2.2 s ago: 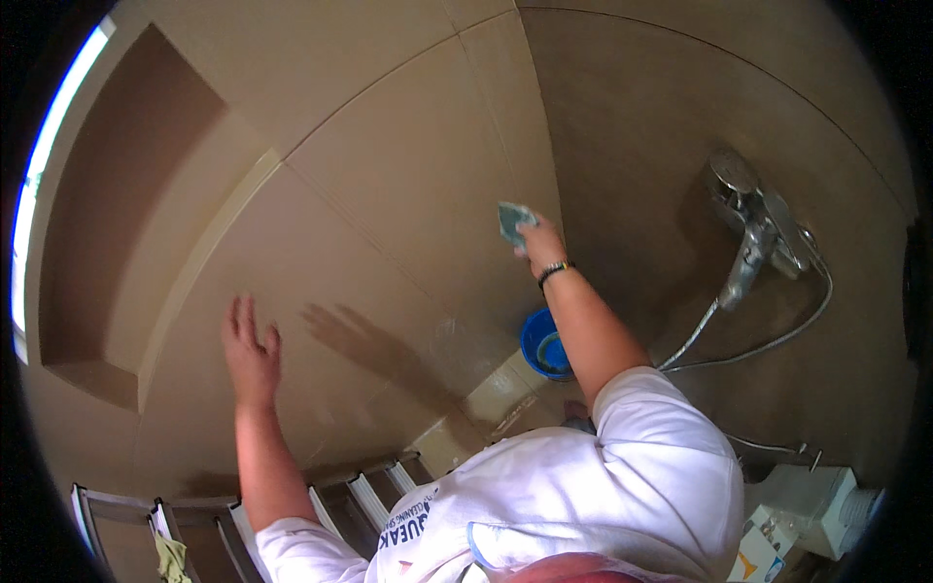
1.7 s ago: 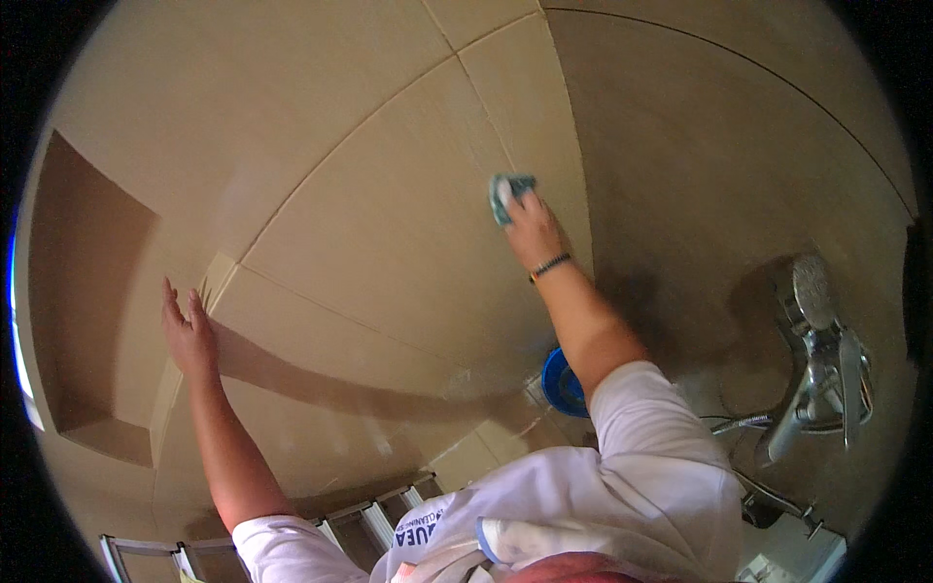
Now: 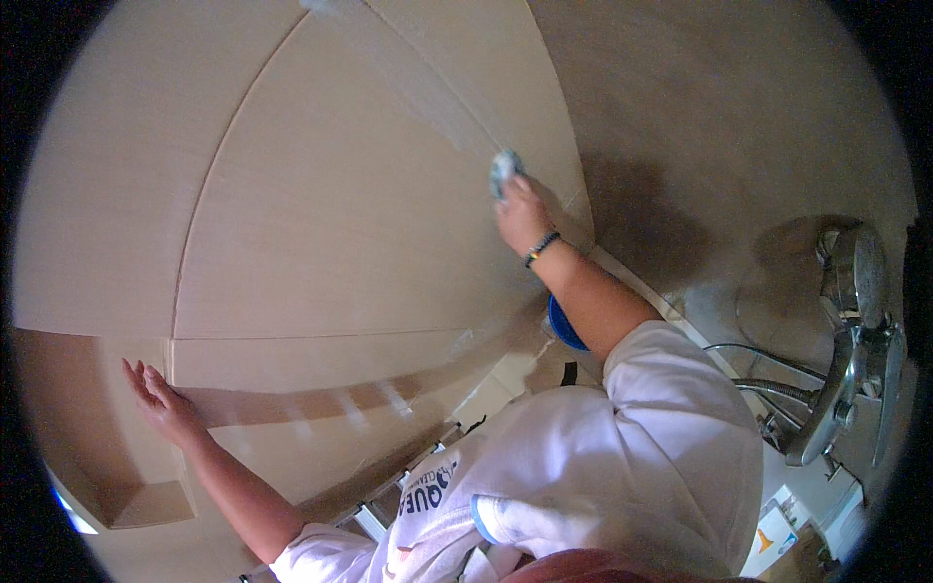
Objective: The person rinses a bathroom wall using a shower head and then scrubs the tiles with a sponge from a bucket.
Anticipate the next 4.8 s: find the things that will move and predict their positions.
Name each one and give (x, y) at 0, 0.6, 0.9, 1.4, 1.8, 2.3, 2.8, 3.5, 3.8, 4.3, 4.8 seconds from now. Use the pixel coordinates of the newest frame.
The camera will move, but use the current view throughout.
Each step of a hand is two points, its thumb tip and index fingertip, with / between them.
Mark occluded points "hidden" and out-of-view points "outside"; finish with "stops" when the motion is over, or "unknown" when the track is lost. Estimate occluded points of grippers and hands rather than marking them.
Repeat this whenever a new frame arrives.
green scrub sponge: (504, 172) (365, 28) (453, 125) (449, 152) (313, 63) outside hidden hidden (516, 149) (525, 92) outside
left hand: (144, 368)/(124, 357) (150, 363)/(123, 357) (153, 356)/(124, 352) (159, 359)/(128, 357) (162, 354)/(128, 354) (164, 350)/(131, 350) (160, 357)/(126, 356) (156, 362)/(124, 360) (148, 355)/(122, 348) (143, 364)/(124, 353) (143, 371)/(125, 356)
right hand: (496, 198)/(497, 167) (381, 82)/(363, 42) (458, 146)/(437, 100) (453, 170)/(427, 137) (348, 111)/(311, 71) (290, 19)/outside unknown

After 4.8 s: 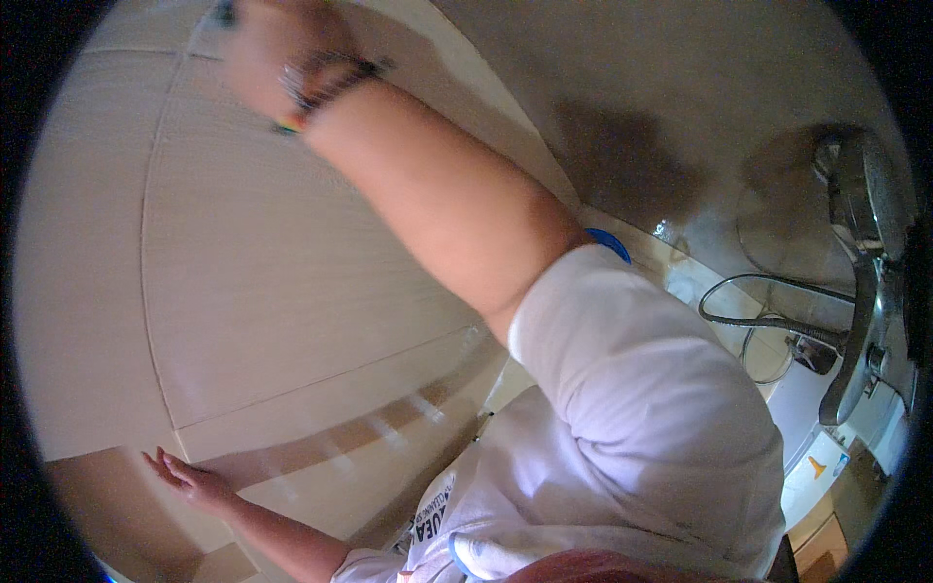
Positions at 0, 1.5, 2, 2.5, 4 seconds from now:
green scrub sponge: (226, 15) (510, 170) (528, 177) (351, 160) (806, 479)
left hand: (166, 461)/(147, 452) (161, 473)/(142, 461) (161, 478)/(145, 470) (165, 470)/(144, 464) (578, 432)/(578, 405)
right hand: (286, 25)/(288, 21) (502, 176)/(502, 174) (519, 183)/(517, 182) (362, 194)/(359, 161) (798, 465)/(794, 468)

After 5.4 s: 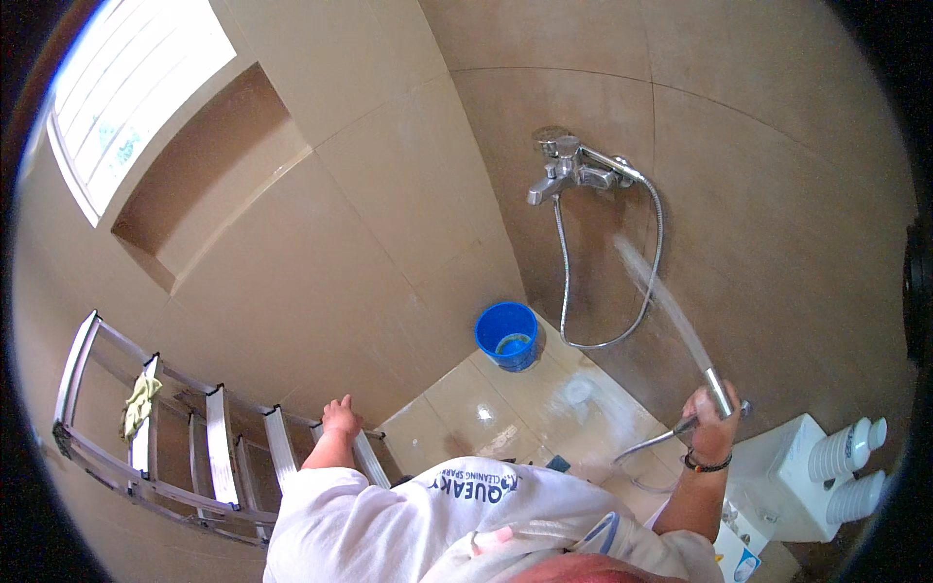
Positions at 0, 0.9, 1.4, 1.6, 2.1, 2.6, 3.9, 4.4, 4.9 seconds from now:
chrome handheld sprayer with hose: (717, 395) (760, 511) (820, 423) (791, 401) (752, 372) (874, 325) (652, 376) (635, 366) (612, 360)
left hand: (359, 419)/(349, 396) (353, 492)/(340, 478) (389, 502)/(373, 484) (389, 511)/(373, 497) (390, 521)/(375, 507) (385, 514)/(372, 504) (394, 529)/(379, 519) (404, 548)/(388, 539) (411, 566)/(396, 558)
right hand: (701, 397)/(703, 396) (757, 480)/(745, 481) (799, 406)/(795, 399) (776, 391)/(775, 383) (739, 362)/(741, 361) (831, 297)/(825, 277) (645, 378)/(656, 379) (623, 368)/(631, 370) (603, 368)/(615, 370)

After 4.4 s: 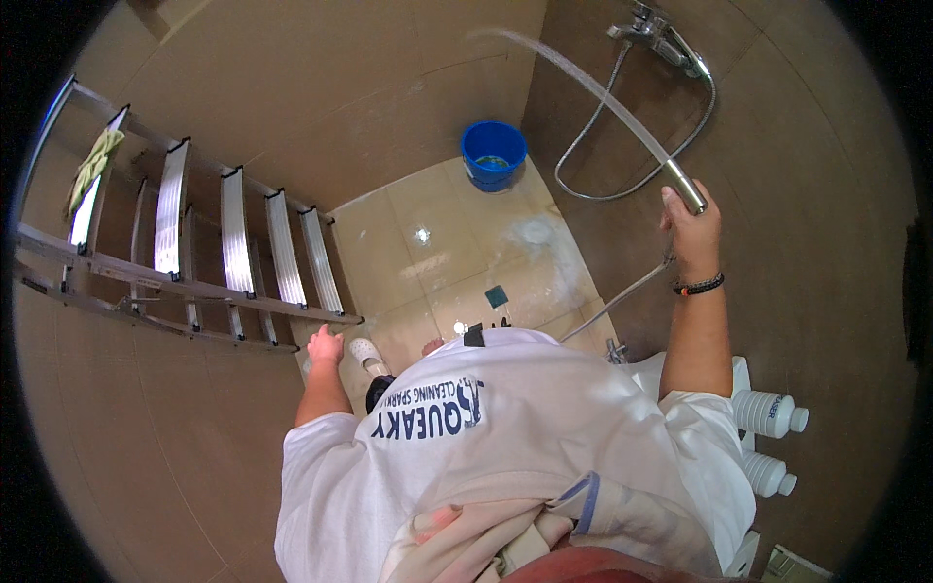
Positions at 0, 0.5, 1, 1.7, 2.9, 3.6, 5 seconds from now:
chrome handheld sprayer with hose: (684, 188) (655, 178) (636, 174) (592, 183) (588, 201) (605, 185) (502, 198)
left hand: (339, 337)/(324, 325) (343, 361)/(327, 350) (339, 342)/(325, 333) (330, 339)/(316, 330) (345, 359)/(329, 350) (354, 382)/(338, 374) (311, 323)/(301, 314)
right hand: (663, 189)/(667, 197) (637, 185)/(644, 193) (617, 180)/(624, 188) (579, 189)/(588, 196) (580, 210)/(586, 212) (586, 197)/(591, 199) (493, 205)/(500, 207)

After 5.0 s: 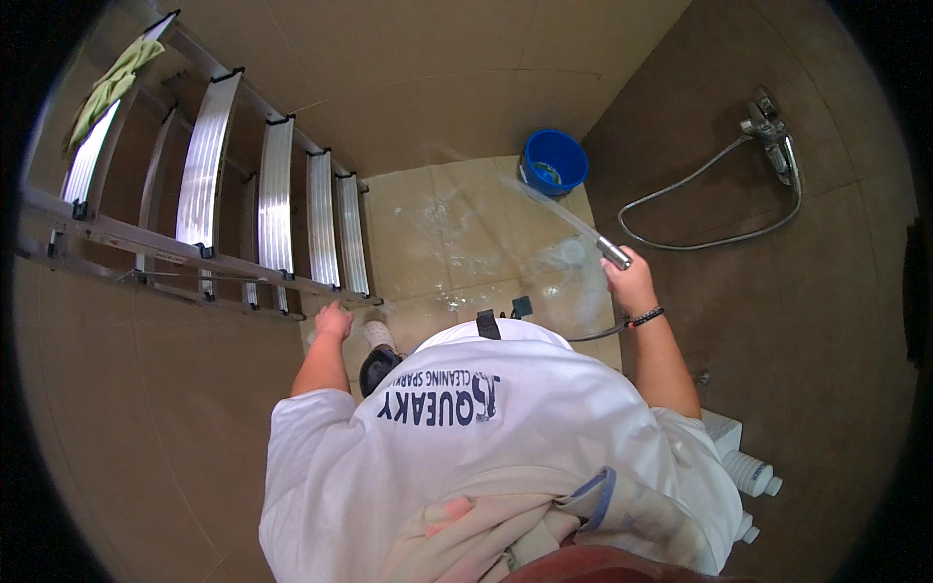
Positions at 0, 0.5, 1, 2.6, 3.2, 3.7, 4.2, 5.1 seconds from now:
chrome handheld sprayer with hose: (614, 255) (579, 241) (555, 227) (546, 246) (552, 263) (541, 221) (579, 190) (619, 234)
left hand: (349, 315)/(336, 301) (342, 293)/(333, 279) (338, 294)/(328, 282) (361, 139)/(365, 148) (409, 141)/(413, 153) (402, 137)/(405, 152) (358, 204)/(348, 209) (360, 242)/(354, 247)
right hand: (603, 259)/(608, 262) (570, 247)/(578, 251) (548, 234)/(557, 236) (538, 260)/(546, 255) (549, 277)/(555, 271) (532, 236)/(538, 228) (566, 198)/(575, 195) (609, 242)/(618, 244)

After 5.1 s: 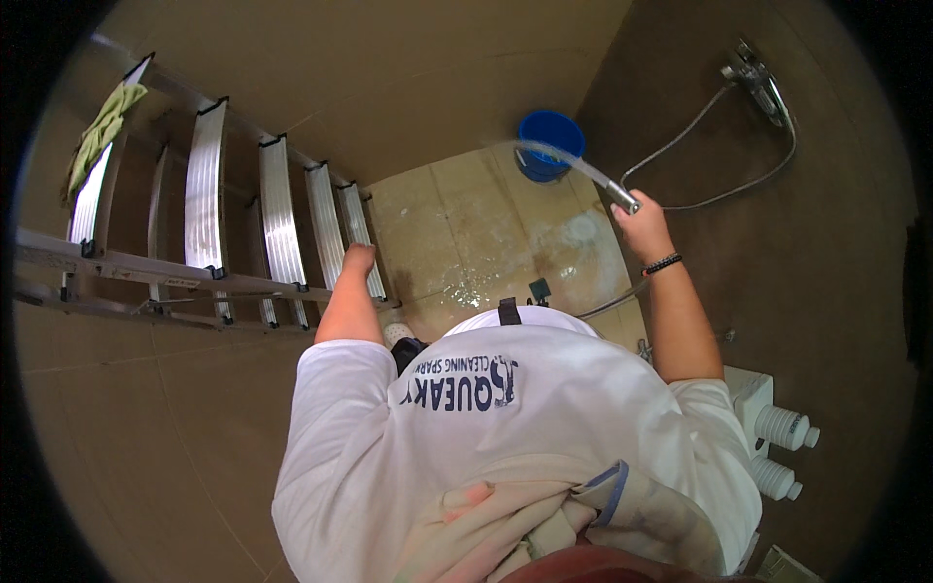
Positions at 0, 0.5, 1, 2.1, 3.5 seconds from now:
chrome handheld sprayer with hose: (622, 198) (645, 264) (723, 403) (732, 346) hidden
left hand: (371, 244)/(366, 250) (408, 248)/(396, 249) (492, 228)/(484, 216) (443, 268)/(423, 250) (295, 314)/(287, 320)
right hand: (613, 208)/(623, 209) (638, 278)/(644, 272) (714, 399)/(715, 398) (725, 341)/(727, 340) (586, 168)/(584, 174)

